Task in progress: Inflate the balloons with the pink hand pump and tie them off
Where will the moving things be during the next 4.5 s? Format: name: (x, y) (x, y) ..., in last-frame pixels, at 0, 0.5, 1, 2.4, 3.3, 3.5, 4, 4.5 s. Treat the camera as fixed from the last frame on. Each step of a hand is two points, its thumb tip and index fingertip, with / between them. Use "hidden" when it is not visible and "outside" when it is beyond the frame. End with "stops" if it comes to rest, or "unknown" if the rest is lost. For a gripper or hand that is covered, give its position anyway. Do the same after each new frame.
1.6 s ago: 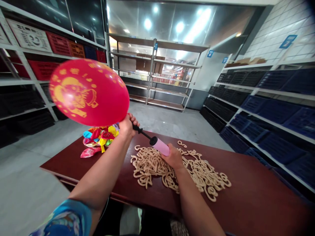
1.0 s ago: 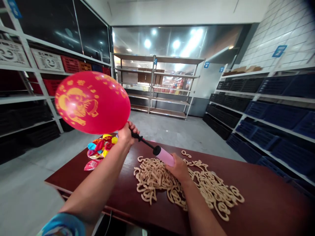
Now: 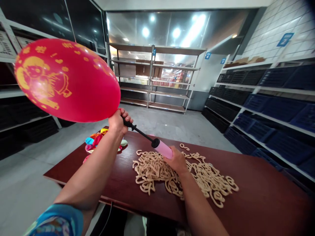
red balloon with yellow cartoon print: (68, 81) (114, 114) (115, 130) (182, 137) (123, 120) (125, 124) (134, 127) (154, 128)
pink hand pump: (163, 149) (160, 150) (179, 168) (196, 178) stops
beige S-shaped hook: hidden hidden hidden hidden hidden (152, 159) (154, 156) (156, 152)
left hand: (126, 112)/(123, 112) (143, 130)/(142, 131) (143, 137)/(147, 139) (156, 156)/(156, 163) (132, 140)/(133, 144) (131, 143)/(132, 147) (132, 145)/(133, 148) (147, 146)/(149, 150)
right hand: (166, 155)/(169, 149) (161, 158)/(166, 147) (155, 158)/(157, 155) (157, 154)/(155, 155) (153, 153)/(152, 152) (152, 161)/(152, 161) (158, 152)/(159, 153) (161, 150)/(162, 151)

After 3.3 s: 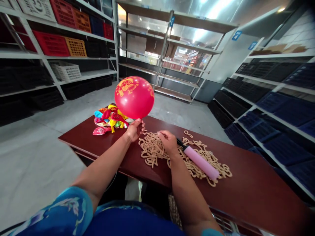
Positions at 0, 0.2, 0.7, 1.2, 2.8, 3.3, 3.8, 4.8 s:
red balloon with yellow cartoon print: (134, 98) (134, 103) (143, 106) (165, 110) (187, 128) (153, 107) (163, 106) (156, 114)
beige S-shaped hook: hidden (159, 139) (161, 137) (165, 133) hidden (152, 129) (153, 129) (152, 133)
left hand: (141, 119)/(141, 123) (139, 122)/(139, 126) (140, 124)/(141, 127) (156, 127)/(157, 131) (158, 134)/(160, 139) (156, 127)/(154, 130) (155, 127)/(152, 129) (154, 134)/(153, 137)
right hand: (160, 134)/(159, 133) (159, 141)/(159, 141) (167, 134)/(166, 135) (170, 132)/(170, 134) (141, 124)/(140, 125) (161, 128)/(156, 130) (159, 130)/(157, 133) (157, 134)/(156, 136)

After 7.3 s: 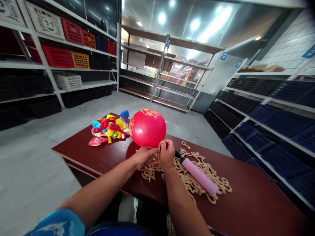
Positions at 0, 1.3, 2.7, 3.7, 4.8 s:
red balloon with yellow cartoon print: (148, 128) (161, 111) hidden hidden hidden
pink hand pump: (196, 174) (196, 174) (196, 174) (190, 168) (164, 160)
red Hello Kitty balloon: (114, 127) (114, 127) (158, 140) (140, 139) (132, 139)
beige S-shaped hook: (161, 146) (152, 127) hidden hidden hidden
left hand: (159, 148)/(155, 154) (158, 129)/(156, 129) (153, 135)/(152, 136) (146, 137)/(145, 135) (144, 135)/(141, 133)
right hand: (163, 142)/(162, 143) (161, 142)/(162, 138) (159, 141)/(157, 140) (194, 174)/(197, 168) (168, 166)/(169, 157)

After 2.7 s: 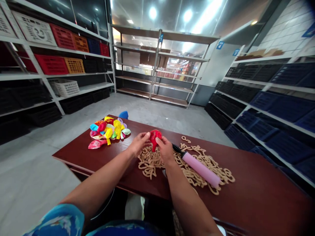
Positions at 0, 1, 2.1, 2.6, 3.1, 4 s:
pink hand pump: (198, 167) (191, 162) (163, 157) (159, 145) (166, 142) (167, 143)
red Hello Kitty balloon: (155, 137) (137, 138) (129, 138) (125, 134) (137, 123) (139, 127)
left hand: (150, 133)/(150, 134) (144, 135)/(143, 133) (142, 134)/(139, 132) (133, 122)/(135, 130) (144, 113)/(146, 121) (147, 116)/(151, 121)
right hand: (157, 139)/(155, 137) (195, 168)/(197, 161) (168, 163)/(168, 153) (162, 150)/(163, 140) (165, 150)/(170, 141) (169, 149)/(172, 144)

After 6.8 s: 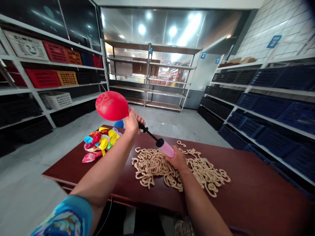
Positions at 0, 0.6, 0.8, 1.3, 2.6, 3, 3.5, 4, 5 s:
red Hello Kitty balloon: (112, 106) (115, 101) (96, 84) (131, 116) (115, 98) (109, 95) (121, 102) (117, 101) (125, 111)
left hand: (132, 106)/(135, 118) (137, 105)/(139, 119) (126, 92)/(129, 107) (150, 119)/(152, 131) (140, 104)/(141, 117) (137, 101)/(138, 114) (146, 109)/(146, 122) (143, 109)/(143, 121) (148, 118)/(149, 129)

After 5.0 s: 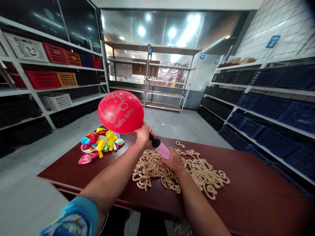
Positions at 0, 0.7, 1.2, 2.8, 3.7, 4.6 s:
red Hello Kitty balloon: (121, 111) (106, 96) (102, 94) (116, 120) hidden (116, 117)
left hand: (144, 118)/(146, 129) (136, 106)/(138, 119) (136, 106)/(137, 120) (141, 123)/(143, 133) unknown

